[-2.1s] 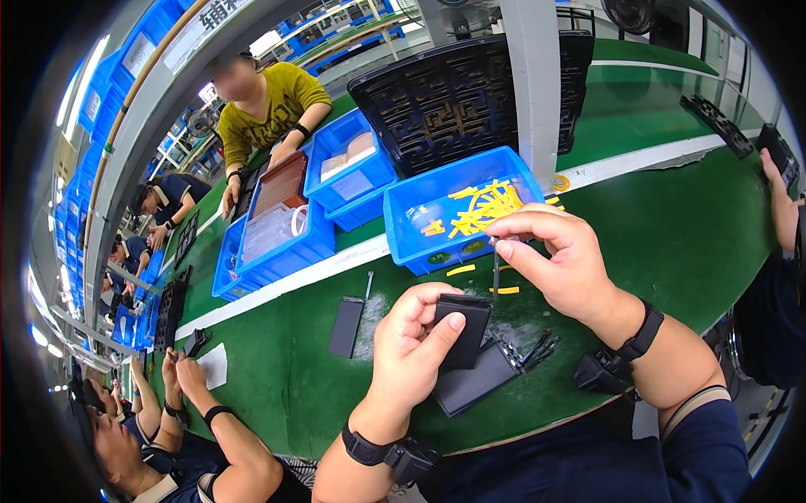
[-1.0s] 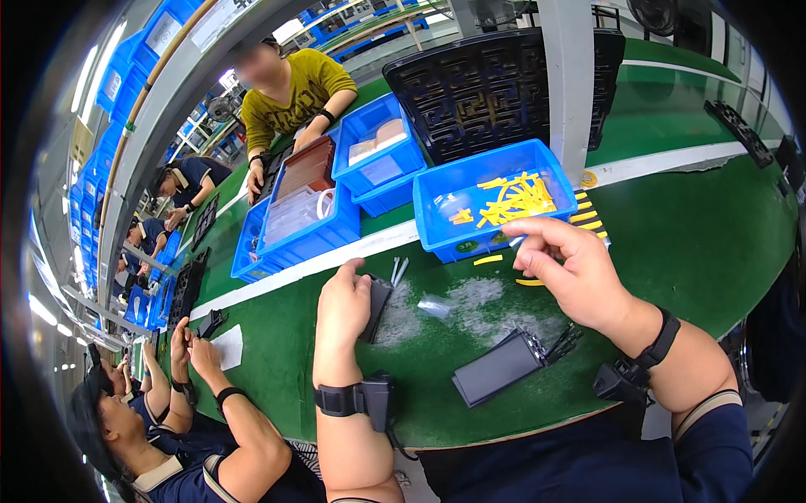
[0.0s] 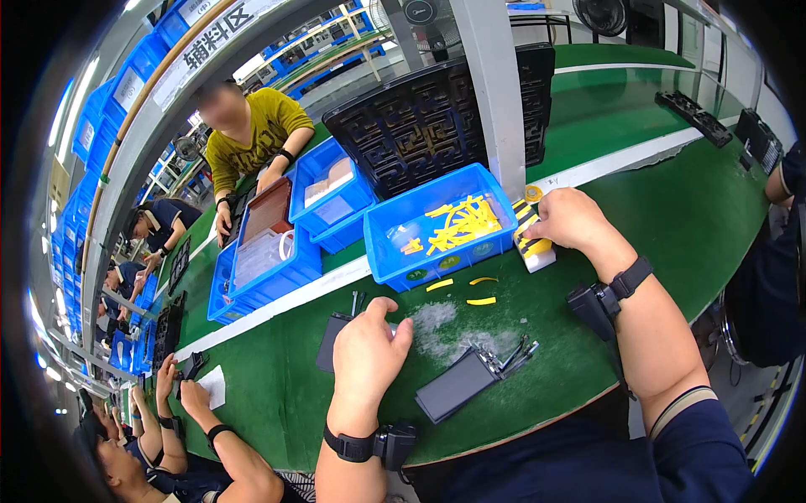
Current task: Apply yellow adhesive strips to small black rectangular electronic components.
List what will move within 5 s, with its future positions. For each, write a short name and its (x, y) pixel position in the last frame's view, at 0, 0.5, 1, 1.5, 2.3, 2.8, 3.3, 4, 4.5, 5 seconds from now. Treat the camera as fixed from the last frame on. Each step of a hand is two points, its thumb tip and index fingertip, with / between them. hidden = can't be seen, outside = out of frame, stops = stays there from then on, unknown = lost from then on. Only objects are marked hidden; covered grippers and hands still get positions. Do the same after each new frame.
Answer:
yellow and black adhesive strip sheet: (530, 231) (457, 257) (485, 248) (469, 268) (453, 314) (467, 328) (468, 337) (446, 349) (458, 355) (465, 363)
black rectangular component with flex cable: (456, 385) (456, 385) (456, 385) (476, 374) (447, 346) (445, 347) (446, 335) (429, 335) (433, 328) (445, 339)
left hand: (404, 325)/(388, 311) (441, 319)/(430, 295) (410, 311)/(403, 294) (486, 385)/(472, 350) (452, 328)/(444, 308) (454, 328)/(447, 310) (459, 328)/(459, 304) (437, 327)/(439, 302) (439, 317)/(435, 299) (454, 341)/(446, 282)
right hand: (530, 238)/(547, 228) (465, 269)/(478, 280) (466, 265)/(459, 249) (458, 283)/(450, 261) (460, 308)/(455, 299) (463, 318)/(456, 303) (463, 318)/(466, 296) (474, 315)/(457, 309) (465, 335)/(455, 322) (467, 342)/(461, 330)

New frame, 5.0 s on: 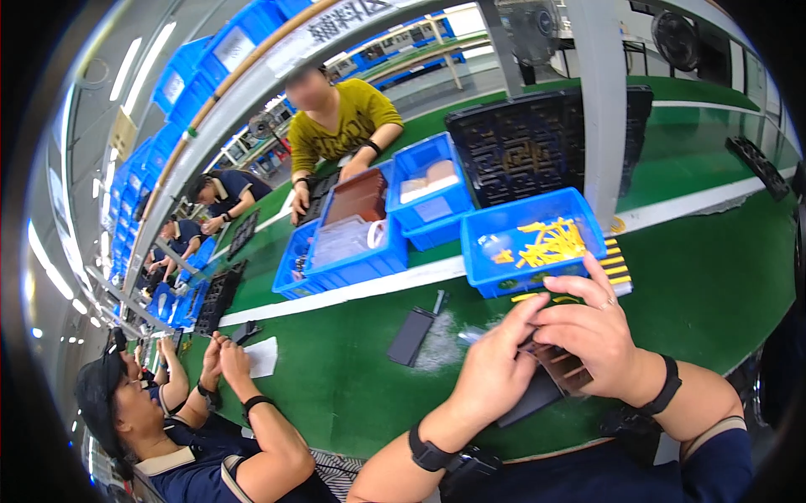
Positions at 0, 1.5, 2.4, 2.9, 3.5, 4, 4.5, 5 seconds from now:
yellow and black adhesive strip sheet: (559, 366) (575, 257) (578, 240) (568, 254) (567, 252) (537, 288) (567, 269) (544, 308)
black rectangular component with flex cable: (529, 346) (513, 340) (518, 342) (517, 341) (462, 323) (416, 332) stops
black rectangular component with flex cable: (530, 399) (530, 399) (530, 399) (530, 399) (530, 399) (530, 399) (530, 399) (533, 368)
left hand: (531, 350)/(536, 293) (506, 318)/(509, 305) (509, 322)/(512, 310) (510, 322)/(513, 310) (453, 300)/(458, 294) (510, 322)/(508, 293) (472, 330)/(466, 315) (540, 373)/(531, 351)
right hand: (547, 351)/(547, 339) (564, 274)/(559, 243) (562, 279)/(556, 264) (562, 281)/(549, 279) (567, 281)/(552, 270) (542, 322)/(527, 275) (563, 280)/(568, 229) (552, 308)/(546, 299)

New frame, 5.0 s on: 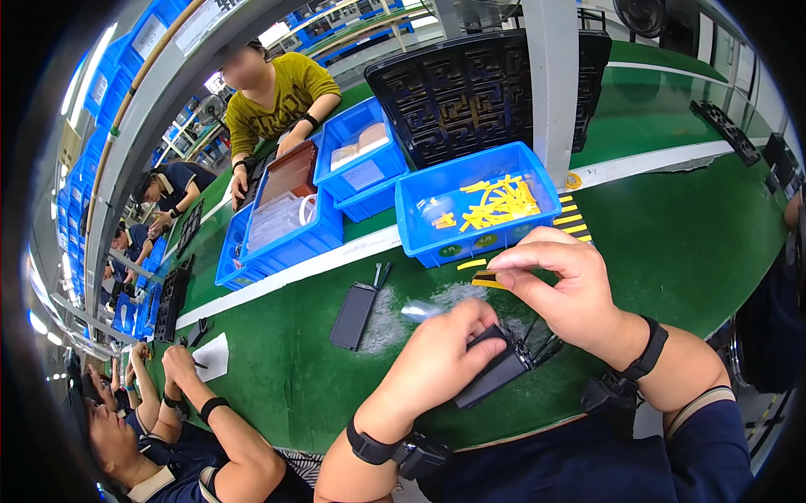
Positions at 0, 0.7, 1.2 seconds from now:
black rectangular component with flex cable: (487, 348) (480, 330) (484, 333)
left hand: (500, 349)/(487, 325) (484, 303)/(480, 289) (492, 312)/(488, 291)
right hand: (506, 277)/(498, 267) (500, 287)/(497, 276) (497, 294)/(503, 280)

